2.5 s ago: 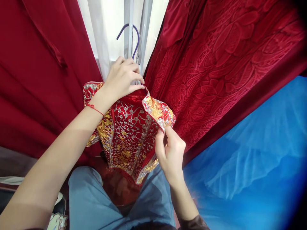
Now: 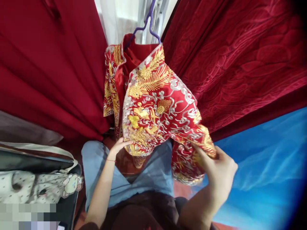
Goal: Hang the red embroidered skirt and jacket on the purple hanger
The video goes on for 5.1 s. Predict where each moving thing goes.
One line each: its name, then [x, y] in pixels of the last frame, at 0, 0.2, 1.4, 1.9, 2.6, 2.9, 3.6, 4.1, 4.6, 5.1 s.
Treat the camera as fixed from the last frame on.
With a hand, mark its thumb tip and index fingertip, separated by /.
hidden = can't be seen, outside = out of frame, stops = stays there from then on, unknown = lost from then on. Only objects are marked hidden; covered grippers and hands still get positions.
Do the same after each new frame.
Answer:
red and gold embroidered jacket: [146, 109] [143, 106] [141, 103] [136, 101] [136, 102] [132, 99] [135, 99] [134, 96] [138, 95] [140, 93]
left hand: [132, 143]/[132, 139] [134, 135]/[134, 134] [121, 111]/[118, 114] [126, 138]/[125, 143] [139, 128]/[140, 129] [107, 120]/[104, 119] [107, 56]/[103, 53] [110, 46]/[107, 51] [139, 83]/[140, 57] [146, 51]/[135, 44]

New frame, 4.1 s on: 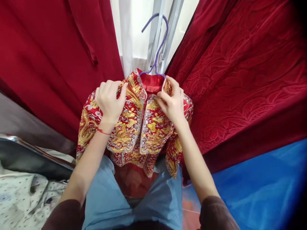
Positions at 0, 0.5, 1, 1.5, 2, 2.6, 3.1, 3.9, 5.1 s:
red and gold embroidered jacket: [140, 116] [143, 115] [145, 114] [143, 115] [145, 113] [145, 110] stops
left hand: [125, 83]/[123, 85] [145, 107]/[146, 89] [150, 87]/[143, 82] [146, 95]/[144, 90] [128, 146]/[124, 147] [127, 155]/[126, 154] [131, 155]/[130, 154] [134, 153]/[133, 154] [134, 157]/[133, 157]
right hand: [159, 95]/[157, 91] [156, 95]/[154, 92] [163, 92]/[161, 87] [160, 101]/[155, 96] [142, 155]/[141, 156] [141, 156]/[141, 155] [137, 155]/[139, 154] [136, 155]/[139, 151] [134, 157]/[132, 166]

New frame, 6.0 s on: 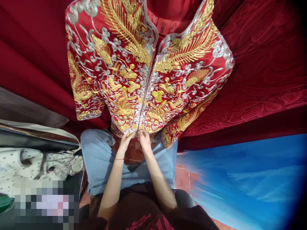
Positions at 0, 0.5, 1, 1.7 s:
red and gold embroidered jacket: [149, 75] [148, 77] [147, 85] [148, 82]
right hand: [138, 131]/[138, 135] [136, 129]/[134, 132] [145, 98]/[139, 103] [153, 60]/[147, 79]

